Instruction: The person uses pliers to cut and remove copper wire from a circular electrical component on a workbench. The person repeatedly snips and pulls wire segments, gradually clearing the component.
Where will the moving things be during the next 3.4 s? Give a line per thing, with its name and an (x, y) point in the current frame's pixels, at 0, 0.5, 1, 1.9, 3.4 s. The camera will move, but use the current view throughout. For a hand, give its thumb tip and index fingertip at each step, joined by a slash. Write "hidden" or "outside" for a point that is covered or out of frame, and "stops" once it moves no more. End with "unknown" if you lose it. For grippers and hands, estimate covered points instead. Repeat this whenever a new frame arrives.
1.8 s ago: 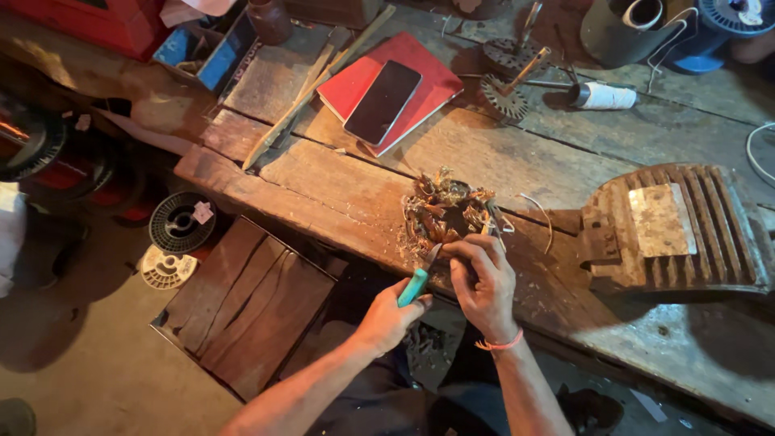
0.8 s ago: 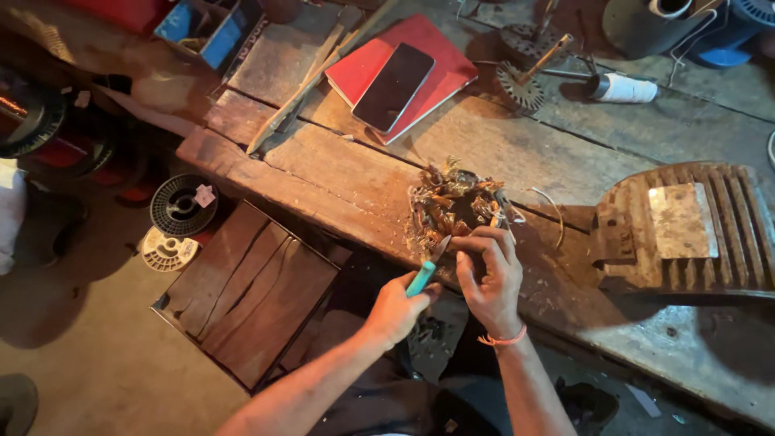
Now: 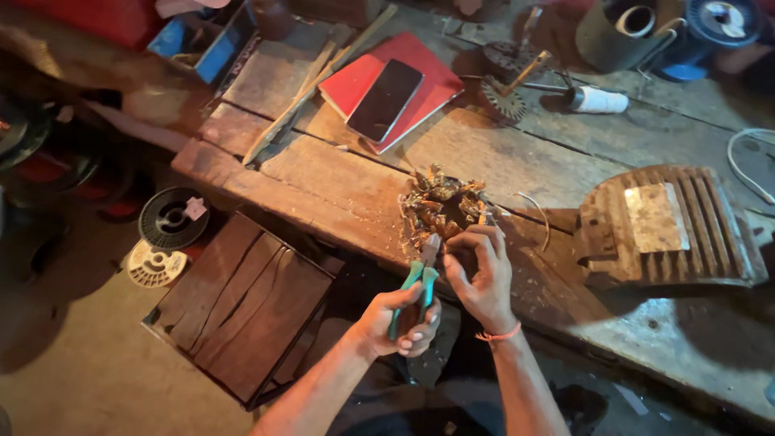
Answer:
teal-handled cutting pliers: (420, 277) (400, 287) (380, 297) (391, 263) (376, 270)
circular motor stator with copper windings: (447, 218) (451, 216) (449, 222) (453, 215) (441, 199)
left hand: (417, 285)/(427, 318) (396, 301)/(421, 334) (387, 306)/(408, 318) (410, 280)/(416, 278) (393, 281)/(397, 276)
right hand: (450, 256)/(457, 242) (453, 246)/(468, 239) (480, 242)/(482, 228) (494, 218)/(499, 191) (442, 215)/(455, 177)

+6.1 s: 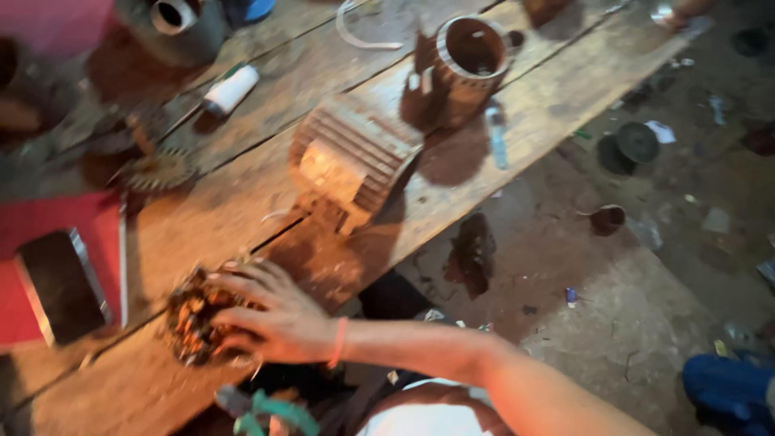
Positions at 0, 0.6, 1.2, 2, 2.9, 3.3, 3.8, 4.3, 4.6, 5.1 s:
teal-handled cutting pliers: (264, 412) (244, 411) (250, 390) (246, 393) (252, 391) (262, 380) (263, 381) (257, 394) (249, 395) (236, 393)
circular motor stator with copper windings: (216, 315) (177, 348) (192, 334) (195, 332) (192, 335) stops
left hand: (268, 411)/(263, 401) (269, 414)/(264, 395) (270, 391)/(266, 373) (268, 392)/(261, 392) (269, 392)/(256, 405) (285, 386)/(277, 379) (275, 377)/(274, 377) (273, 394)/(260, 388) (266, 394)/(252, 392) (255, 394)/(246, 408)
right hand: (231, 344)/(222, 320) (222, 373)/(194, 355) (240, 354)/(205, 346) (236, 364)/(207, 343) (220, 354)/(213, 338) (214, 359)/(214, 343) (213, 354)/(217, 342) (213, 355)/(216, 342) stops

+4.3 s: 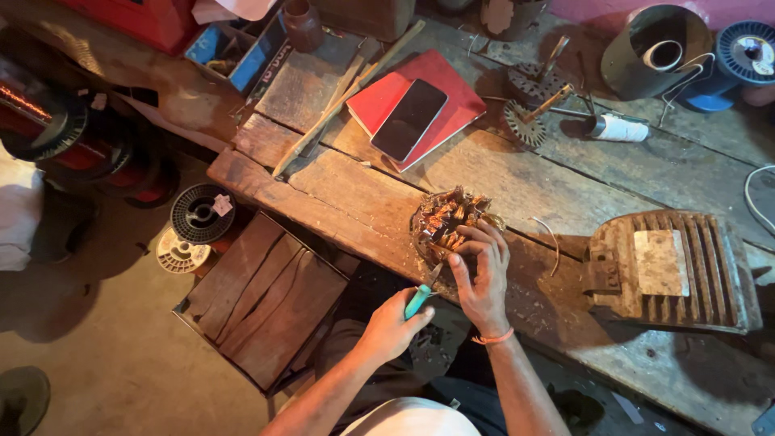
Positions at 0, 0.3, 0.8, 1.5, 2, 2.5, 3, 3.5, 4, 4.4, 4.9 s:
teal-handled cutting pliers: (420, 297) (419, 292) (419, 282) (418, 287) (418, 283) (422, 289) (409, 273) (380, 314) (413, 284) (415, 278) (416, 275)
left hand: (430, 311)/(422, 295) (429, 306)/(420, 292) (429, 299)/(411, 297) (426, 298)/(414, 291) (431, 295)/(421, 300) (435, 301)/(436, 309) (422, 284)/(421, 283) (391, 330)/(383, 320) (423, 302)/(412, 283) (428, 295)/(411, 295) (426, 288)/(412, 288)
right hand: (452, 254)/(461, 249) (452, 254)/(460, 247) (452, 252)/(460, 246) (453, 252)/(462, 246) (453, 251)/(463, 244) (454, 250)/(461, 245) (449, 253)/(457, 245) (454, 277)/(455, 245) (438, 271)/(449, 245) stops

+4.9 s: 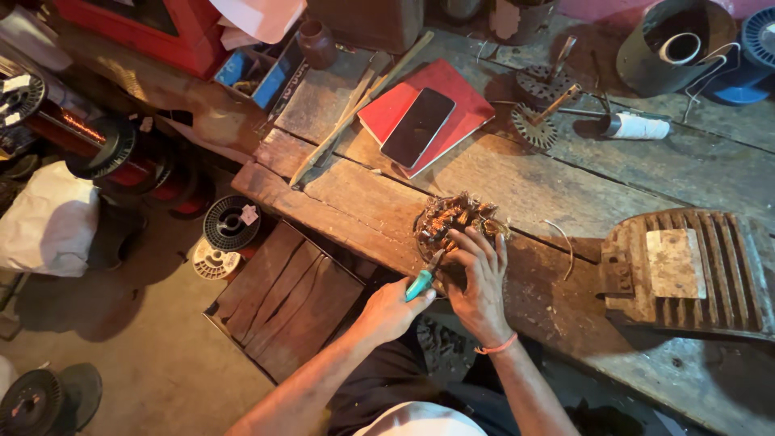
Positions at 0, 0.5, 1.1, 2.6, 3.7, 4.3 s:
teal-handled cutting pliers: (423, 282) (423, 285) (424, 283) (422, 294) stops
left hand: (432, 295)/(420, 295) (434, 307)/(429, 296) (436, 297)/(429, 302) (433, 311)/(423, 308) (434, 313)/(425, 300) (430, 307)/(427, 300)

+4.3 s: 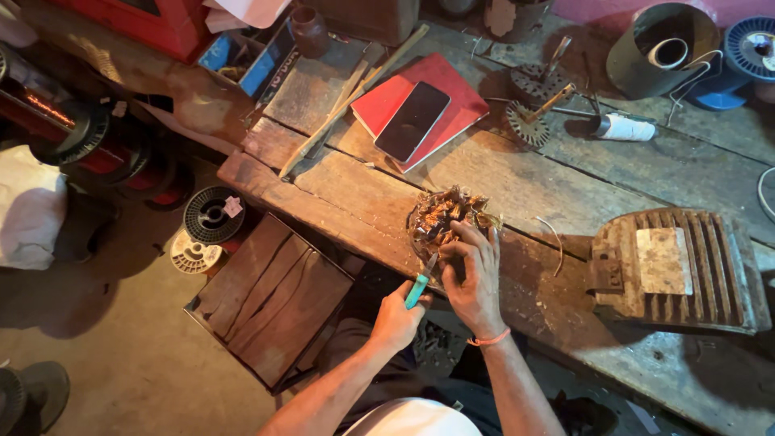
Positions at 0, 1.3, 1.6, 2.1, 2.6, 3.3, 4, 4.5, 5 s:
teal-handled cutting pliers: (419, 287) (412, 281) (335, 241) (414, 285) (423, 278) (421, 281) (374, 287) (391, 228) (433, 234)
circular motor stator with copper windings: (452, 229) (454, 227) (456, 233) (453, 228) (457, 228) (454, 229) (460, 230) (464, 232) (473, 245)
left hand: (427, 300)/(424, 293) (418, 293)/(409, 292) (354, 245)/(357, 250) (422, 299)/(412, 280) (433, 292)/(410, 295) (430, 299)/(433, 289) (387, 293)/(395, 305) (408, 244)/(406, 237) (434, 248)/(428, 217)
right hand: (447, 264)/(448, 247) (446, 261)/(449, 245) (450, 263)/(453, 247) (442, 275)/(450, 247) (441, 271)/(450, 253) (448, 273)/(451, 252) (445, 256)/(453, 246) (479, 253)/(488, 245) (560, 234)/(557, 214)

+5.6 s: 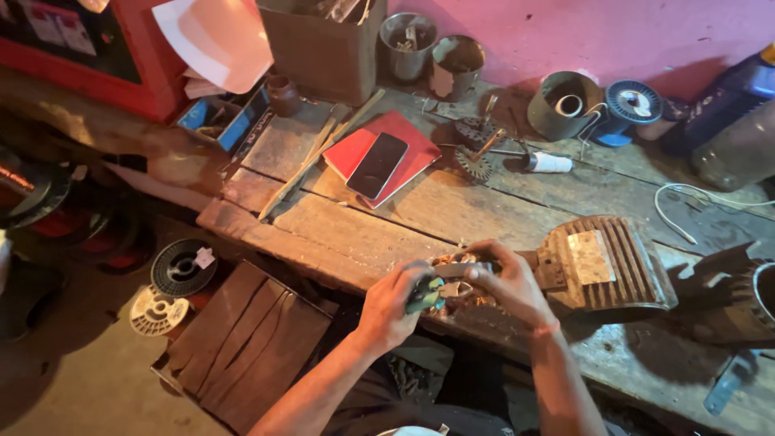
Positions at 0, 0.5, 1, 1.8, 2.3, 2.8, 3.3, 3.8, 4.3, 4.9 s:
teal-handled cutting pliers: (429, 294) (390, 299) (400, 311) (403, 307) (405, 308) (403, 298) (397, 294) (394, 289) (401, 298) (393, 282)
left hand: (430, 296)/(428, 272) (403, 310)/(397, 318) (399, 336)/(393, 315) (403, 329)/(394, 315) (397, 341)/(410, 334) (405, 328)/(415, 320) (395, 322)/(390, 305) (391, 317)/(389, 304) (407, 320)/(392, 310) (384, 317)/(387, 291)
right hand: (470, 270)/(468, 252) (484, 264)/(470, 262) (472, 274)/(472, 284) (454, 289)/(459, 295) (480, 267)/(472, 283) (478, 262)/(467, 277) (468, 266)/(465, 278) (464, 268)/(464, 281) (473, 264)/(462, 279) (461, 266)/(459, 271)

